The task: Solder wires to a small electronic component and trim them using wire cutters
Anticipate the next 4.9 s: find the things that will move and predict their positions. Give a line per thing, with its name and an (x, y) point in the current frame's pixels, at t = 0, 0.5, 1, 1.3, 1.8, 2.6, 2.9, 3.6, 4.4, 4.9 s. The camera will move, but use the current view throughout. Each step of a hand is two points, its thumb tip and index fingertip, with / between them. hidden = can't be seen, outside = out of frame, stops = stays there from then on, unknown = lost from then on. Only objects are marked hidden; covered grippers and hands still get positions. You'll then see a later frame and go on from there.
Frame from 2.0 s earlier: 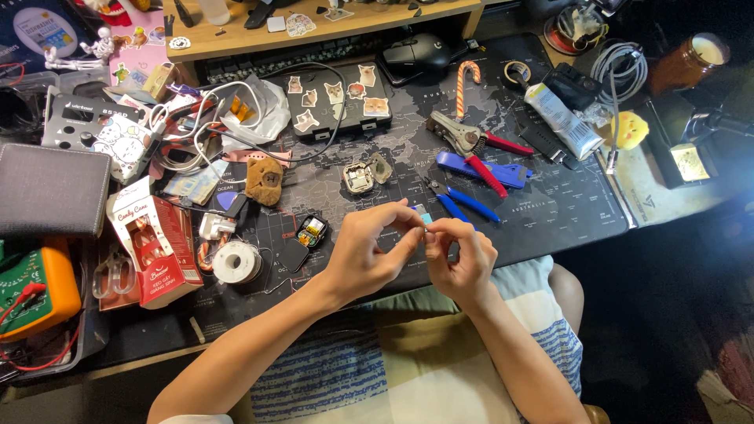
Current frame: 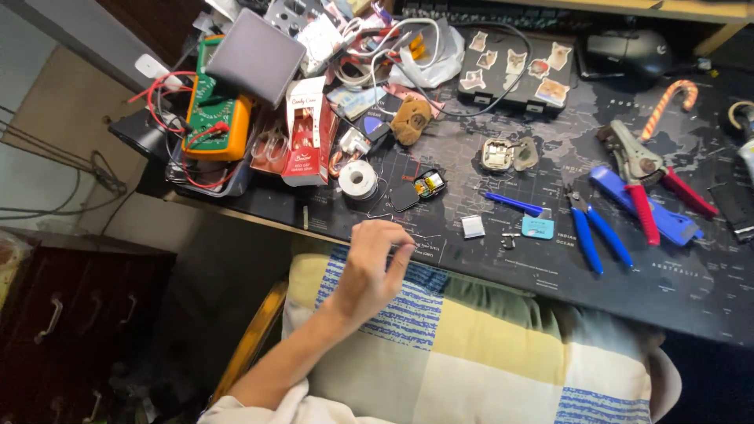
black-handled soldering iron: hidden (631, 355) (504, 275) (498, 281) (497, 284) (496, 282) (496, 283) (492, 278) stops
left hand: (412, 246)/(408, 245) (421, 247)/(424, 248) (429, 239)/(427, 242) (425, 236)/(427, 240) stops

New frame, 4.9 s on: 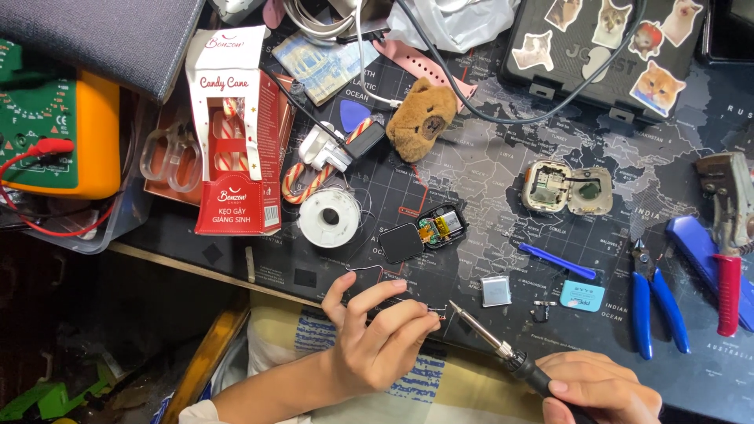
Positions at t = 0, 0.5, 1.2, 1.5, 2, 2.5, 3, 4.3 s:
black-handled soldering iron: (523, 366) (519, 368) (516, 367) (517, 369) (582, 364) outside outside (570, 303)
small silver pouch battery: (495, 291) (495, 291) (495, 291) (495, 291) (495, 291) (495, 291) (495, 291) (517, 307)
left hand: (431, 319)/(431, 320) (430, 320)/(431, 321) (429, 322)/(431, 322) (431, 320)/(430, 321) (434, 336)/(436, 330) (374, 290)/(369, 292) (439, 373)/(437, 361) (485, 300)/(477, 293)
right hand: (544, 399)/(557, 388) (541, 400)/(554, 391) (537, 396)/(549, 388) (541, 399)/(549, 390) (599, 389)/(616, 383) outside outside (503, 323)/(546, 332)

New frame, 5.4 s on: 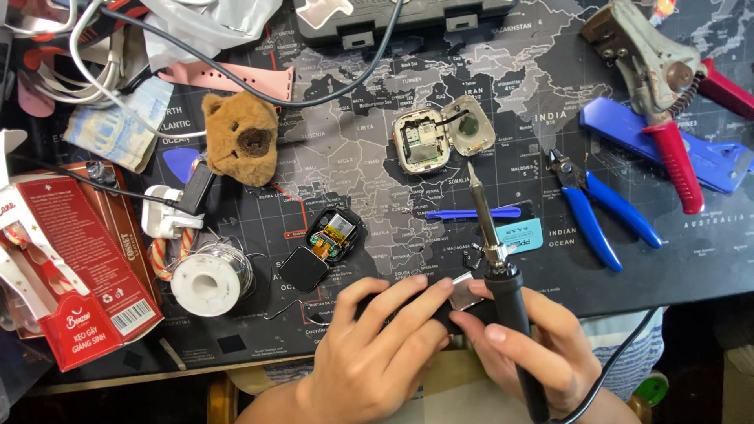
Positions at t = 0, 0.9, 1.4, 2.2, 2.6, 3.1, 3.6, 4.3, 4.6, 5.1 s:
black-handled soldering iron: (504, 285) (529, 318) (536, 319) (560, 361) (544, 367) (520, 366) (657, 346) (523, 311) (533, 311) (547, 324)
small silver pouch battery: (465, 291) (482, 323) (504, 326) (501, 318) (501, 318) (501, 318) (501, 318) (498, 316) (504, 314) (508, 309)
short thin lead wire: hidden (459, 346) (481, 355) (488, 384) (485, 386) (474, 387) (473, 386) (472, 383) (475, 364) (494, 363)
left hand: (443, 335)/(434, 330) (454, 357)/(446, 337) (475, 360)/(466, 352) (477, 383)/(484, 375) (489, 403)/(487, 391) (485, 409)/(481, 402) unknown
right hand: (463, 308)/(498, 333) (493, 360)/(501, 321) (498, 348)/(545, 369) (490, 382)/outside (494, 403)/(520, 404) (494, 411)/(483, 381) (548, 361)/(656, 407) (488, 345)/(525, 363) (495, 341)/(540, 361) (507, 334)/(553, 371)

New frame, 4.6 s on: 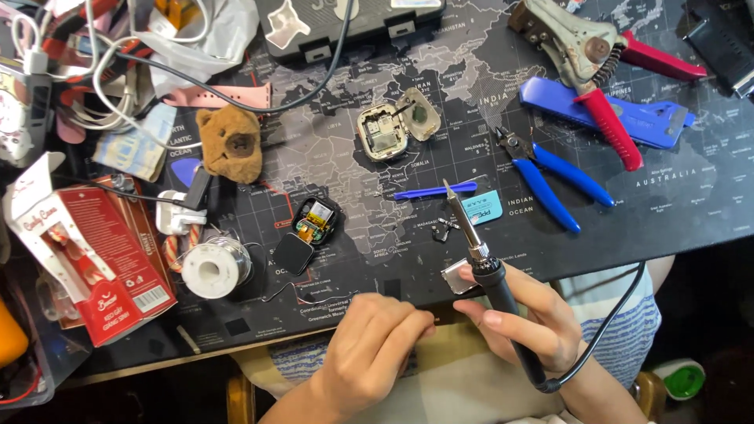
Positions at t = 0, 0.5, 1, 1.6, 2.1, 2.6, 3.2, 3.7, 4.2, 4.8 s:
black-handled soldering iron: (489, 274) (508, 288) (530, 318) (508, 357) (507, 376) (501, 389) (500, 382) stops
short thin lead wire: (435, 323) (454, 323) (465, 339) (466, 378) (465, 399) (455, 408) (454, 397) (451, 384) (448, 389) (449, 396)
left hand: (428, 329)/(427, 317) (447, 323)/(440, 313) (456, 344)/(451, 330) (457, 380)/(456, 372) (462, 401)/(456, 397) (459, 410)/(445, 406) (452, 398)/(449, 398) (443, 389)/(448, 382) (438, 386)/(437, 388) (438, 391)/(434, 393)
right hand: (462, 308)/(492, 315) (478, 304)/(509, 326) (484, 344)/(547, 366) (481, 382)/(527, 417) (473, 405)/outside (464, 411)/outside (459, 396)/outside (460, 392)/outside (461, 393)/outside (464, 396)/outside

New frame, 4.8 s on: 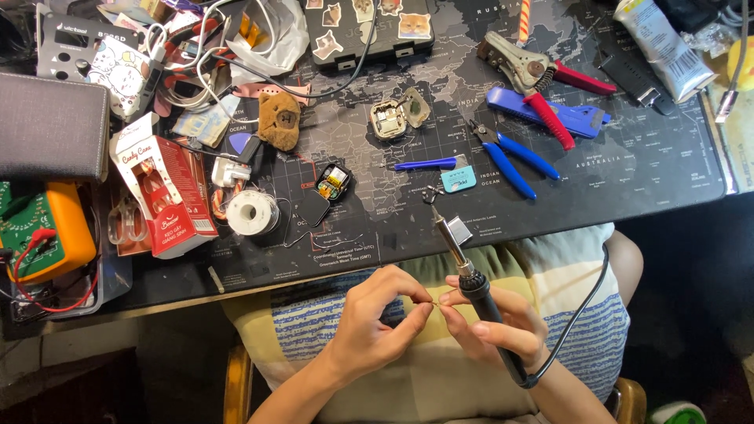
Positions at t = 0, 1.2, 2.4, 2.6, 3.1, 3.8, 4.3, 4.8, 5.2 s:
black-handled soldering iron: (475, 286) (475, 297) (497, 256) (498, 254) (497, 251) (491, 244) (454, 251) (451, 257) (444, 255)
short thin lead wire: (436, 304) (440, 309) (423, 300) (424, 299) (421, 298) (418, 294) (356, 243) (355, 234) (351, 233)
left hand: (428, 302)/(424, 303) (434, 307)/(433, 307) (421, 299)/(416, 300) (421, 299)/(416, 299) (421, 297)/(415, 298) (415, 293)/(410, 294) (351, 248)/(350, 244) (354, 238)/(348, 237) (352, 239)/(345, 238)
right hand: (449, 313)/(480, 326) (451, 323)/(481, 339) (475, 295)/(512, 290) (477, 292)/(515, 285) (475, 285)/(512, 279) (475, 284)/(504, 272) (491, 260)/(494, 239) (478, 247)/(469, 272) (464, 248)/(461, 273)

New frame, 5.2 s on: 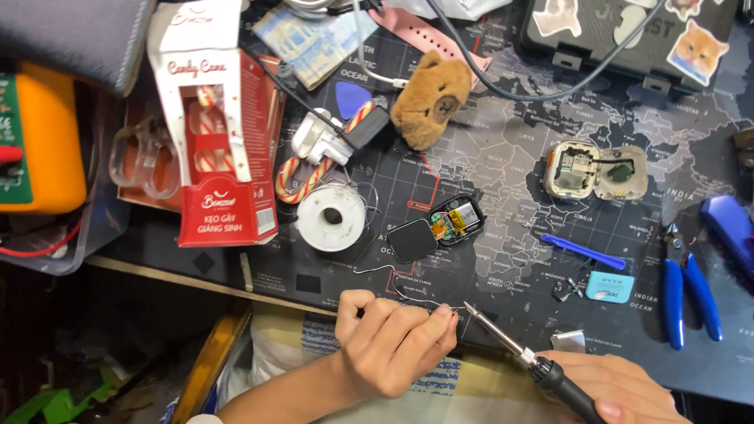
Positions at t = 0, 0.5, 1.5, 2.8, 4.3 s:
short thin lead wire: (456, 309) (451, 309) (447, 321) (444, 319) (441, 318)
left hand: (454, 317)/(446, 312) (453, 318)/(443, 313) (445, 322)/(436, 328) (440, 320)/(430, 329) (435, 317)/(426, 329)
right hand: (595, 401)/(558, 405) (592, 401)/(566, 418) (601, 405)/(592, 389) outside/(614, 408) outside/(608, 408)

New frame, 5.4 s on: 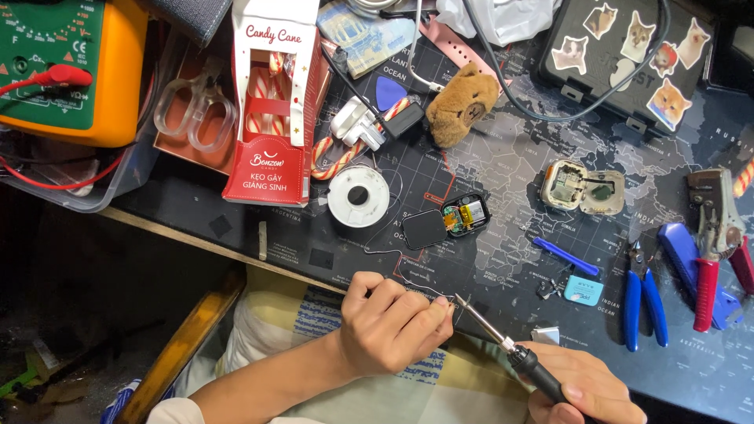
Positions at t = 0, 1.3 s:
black-handled soldering iron: (523, 359) (558, 356)
short thin lead wire: (451, 302) (474, 303)
left hand: (445, 296)/(436, 310) (463, 311)/(458, 313)
right hand: (577, 416)/(581, 392) outside/(621, 397)

